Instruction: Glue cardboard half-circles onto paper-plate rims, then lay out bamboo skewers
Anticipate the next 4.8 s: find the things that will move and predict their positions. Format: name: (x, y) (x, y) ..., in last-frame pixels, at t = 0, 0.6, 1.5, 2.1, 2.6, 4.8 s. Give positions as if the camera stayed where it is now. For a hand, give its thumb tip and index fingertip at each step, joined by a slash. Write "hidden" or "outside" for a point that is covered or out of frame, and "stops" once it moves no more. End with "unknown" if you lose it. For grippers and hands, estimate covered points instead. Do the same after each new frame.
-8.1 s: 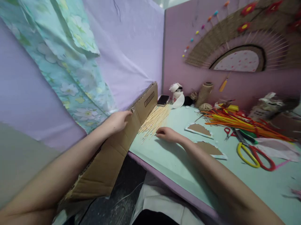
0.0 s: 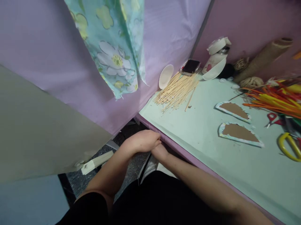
large brown cardboard sheet: hidden hidden (136, 164) (136, 161) (141, 158) hidden
left hand: (161, 141)/(158, 144) (151, 136)/(147, 140) (157, 138)/(155, 133) (158, 138)/(158, 131) unknown
right hand: (144, 147)/(145, 142) (143, 145)/(141, 143) (141, 159)/(141, 160) (144, 160)/(144, 160) (149, 167)/(146, 160) (231, 137)/(227, 126)

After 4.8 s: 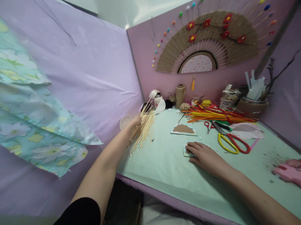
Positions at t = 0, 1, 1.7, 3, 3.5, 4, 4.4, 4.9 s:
bundle of bamboo skewers: (140, 122) (171, 135) (174, 141) (156, 127) (175, 143) (174, 146) (172, 130) (179, 93)
left hand: (145, 115)/(144, 115) (170, 126)/(170, 124) (177, 131)/(174, 129) (159, 124)/(158, 122) (180, 140)/(182, 139) (182, 143)/(186, 139) (173, 126)/(184, 132) (156, 120)/(157, 121)
right hand: (191, 158)/(185, 149) (180, 131)/(179, 137) (175, 145)/(180, 148) unknown

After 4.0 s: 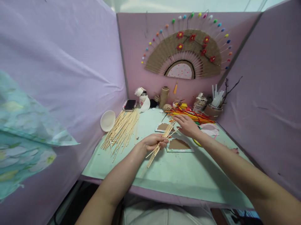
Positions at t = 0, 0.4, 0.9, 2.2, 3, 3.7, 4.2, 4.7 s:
bundle of bamboo skewers: (160, 144) (159, 128) (171, 93) (167, 115) (163, 128) (192, 138) (187, 135) (156, 117)
left hand: (168, 140)/(170, 137) (160, 125)/(170, 130) (143, 118)/(144, 119) (156, 121)/(166, 128) (169, 136)/(169, 138) (170, 165)/(177, 168) (169, 163)/(174, 166) (158, 135)/(162, 136)
right hand: (177, 125)/(172, 120) (169, 119)/(169, 122) (160, 111)/(158, 116) (160, 121)/(159, 122) (159, 127)/(155, 130) (139, 130)/(139, 132) (135, 132)/(136, 134) (161, 98)/(161, 98)

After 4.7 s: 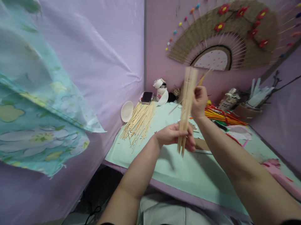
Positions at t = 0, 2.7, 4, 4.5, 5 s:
bundle of bamboo skewers: (187, 111) (201, 110) (158, 91) (173, 101) (183, 107)
left hand: (189, 132)/(191, 133) (199, 137)/(206, 139) (170, 105)/(166, 107) (177, 115)/(175, 116) (183, 121)/(181, 121)
right hand: (189, 91)/(188, 91) (150, 119)/(148, 121) (185, 97)/(186, 100) (183, 104)/(183, 106) (179, 118)/(180, 118)

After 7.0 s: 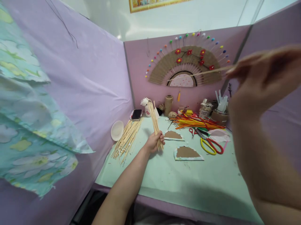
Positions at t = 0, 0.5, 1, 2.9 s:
bundle of bamboo skewers: (155, 125) (154, 126) (167, 120) (164, 122)
left hand: (163, 131)/(161, 134) (160, 130)/(161, 131) (171, 139)/(168, 140) (171, 144)/(167, 145)
right hand: (242, 82)/(233, 86) (165, 150)/(160, 149) (159, 120)/(159, 119) (156, 125)/(161, 133)

